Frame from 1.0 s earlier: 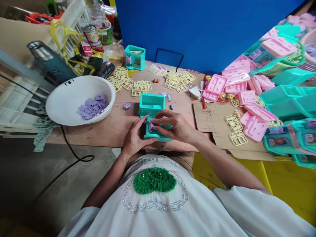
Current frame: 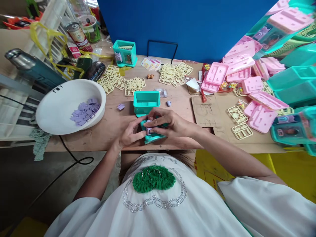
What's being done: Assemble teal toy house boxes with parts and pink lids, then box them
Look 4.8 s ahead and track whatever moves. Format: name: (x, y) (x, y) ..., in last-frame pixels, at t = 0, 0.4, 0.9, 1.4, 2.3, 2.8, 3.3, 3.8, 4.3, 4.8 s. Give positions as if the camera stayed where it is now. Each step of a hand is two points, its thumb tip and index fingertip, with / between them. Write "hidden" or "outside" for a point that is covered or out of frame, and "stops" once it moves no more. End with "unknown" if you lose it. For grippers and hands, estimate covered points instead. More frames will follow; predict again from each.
teal toy house box: (155, 132) (153, 131) (153, 130) (151, 134) (150, 134) (150, 134) (151, 134) (147, 132) (149, 133) (150, 133)
small purple plastic door piece: (150, 129) (149, 128) (150, 125) (145, 128) (144, 129) (145, 128) (147, 127) stops
left hand: (147, 133)/(151, 117) (148, 136)/(152, 118) (152, 143)/(143, 116) (142, 141)/(143, 116) (139, 142)/(142, 119) (147, 145)/(147, 116) (145, 142)/(149, 116) (162, 147)/(133, 116) (159, 148)/(134, 117) (159, 148)/(134, 118)
right hand: (151, 132)/(144, 129) (150, 132)/(143, 129) (149, 128)/(143, 121) (148, 131)/(139, 126) (147, 130)/(139, 133) (150, 131)/(138, 129) (151, 130)/(141, 129) (147, 126)/(140, 123) (148, 128)/(139, 124) (147, 130)/(139, 126)

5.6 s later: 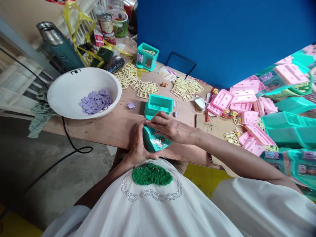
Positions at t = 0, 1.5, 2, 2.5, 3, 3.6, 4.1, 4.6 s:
teal toy house box: (156, 138) (157, 138) (167, 141) (168, 141) (170, 139) (169, 137) stops
small purple plastic door piece: hidden (157, 129) (165, 134) (164, 133) stops
right hand: (155, 134)/(144, 126) (160, 132)/(153, 120) (164, 142)/(163, 126) (167, 138)/(168, 124) (167, 138)/(171, 123) (166, 138)/(166, 123) stops

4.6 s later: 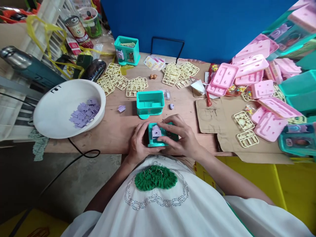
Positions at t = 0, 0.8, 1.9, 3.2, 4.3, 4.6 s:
teal toy house box: (162, 134) (163, 141) (160, 139) (161, 145) (156, 135) (156, 135)
small purple plastic door piece: (156, 132) (156, 143) (155, 140) (155, 148) (152, 131) (153, 131)
left hand: (165, 148)/(151, 121) (156, 148)/(148, 129) (148, 139)/(147, 129) (153, 148)/(149, 138) (161, 146)/(148, 120) (161, 147)/(148, 120)
right hand: (158, 140)/(153, 123) (160, 149)/(172, 116) (157, 141)/(166, 114) (156, 154)/(168, 118) (152, 136)/(150, 128) (154, 134)/(153, 127)

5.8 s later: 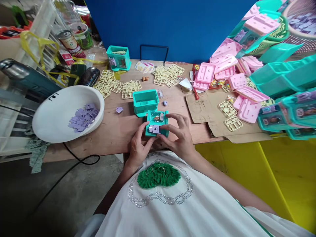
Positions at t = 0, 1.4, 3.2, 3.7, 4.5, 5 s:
teal toy house box: (157, 124) (149, 126) (155, 135) (154, 138) (154, 130) (155, 129)
small purple plastic door piece: (155, 129) (141, 124) (151, 125) (150, 124) (149, 122) (151, 124)
left hand: (154, 137)/(147, 124) (142, 131)/(141, 121) (149, 134)/(144, 122) (151, 135)/(143, 124) (159, 140)/(145, 115) (162, 140)/(148, 117)
right hand: (159, 133)/(159, 129) (150, 124)/(150, 106) (147, 114)/(150, 121) (133, 115)/(133, 119) (151, 128)/(150, 119) (154, 128)/(150, 122)

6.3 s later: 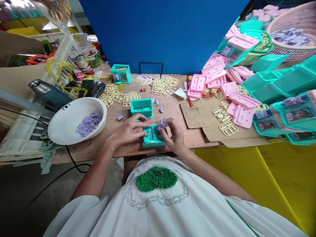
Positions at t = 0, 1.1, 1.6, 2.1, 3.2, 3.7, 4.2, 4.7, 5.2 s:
small purple plastic door piece: (161, 124) (159, 125) (159, 126) (159, 126) (158, 125) (158, 125) (159, 125) (161, 124) (143, 128)
left hand: (148, 134)/(153, 129) (149, 134)/(152, 128) (149, 134)/(152, 129) (149, 134)/(151, 129) (148, 132)/(148, 128) (149, 133)/(148, 128) (148, 134)/(148, 127) (145, 139)/(141, 120) (141, 130)/(142, 129)
right hand: (160, 126)/(162, 125) (157, 129)/(158, 128) (157, 130)/(158, 128) (156, 130)/(158, 128) (155, 129)/(156, 127) (155, 129)/(156, 128) (155, 129)/(156, 128) (158, 127)/(158, 128) (147, 133)/(143, 122)

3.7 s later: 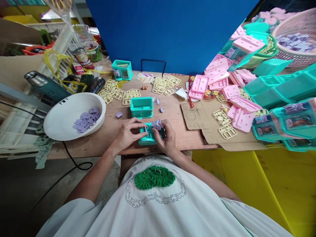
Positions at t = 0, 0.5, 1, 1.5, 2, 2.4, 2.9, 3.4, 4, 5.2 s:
small purple plastic door piece: (157, 124) (158, 125) (160, 124) (142, 128) (147, 124) (143, 130) (143, 129) (143, 130) (145, 127) (145, 128)
left hand: (148, 132)/(148, 127) (147, 133)/(147, 126) (144, 138)/(141, 119) (140, 129)/(141, 128) (146, 139)/(141, 118) (149, 143)/(143, 120) (149, 143)/(143, 121) (145, 140)/(142, 121) (144, 133)/(144, 124) (148, 142)/(142, 121)
right hand: (155, 129)/(155, 127) (155, 128)/(156, 128) (157, 127)/(158, 128) (146, 133)/(143, 121) (149, 127)/(144, 118) (146, 132)/(140, 124) (144, 129)/(142, 129) (144, 130)/(141, 129) (145, 131)/(139, 130) (149, 134)/(140, 120)

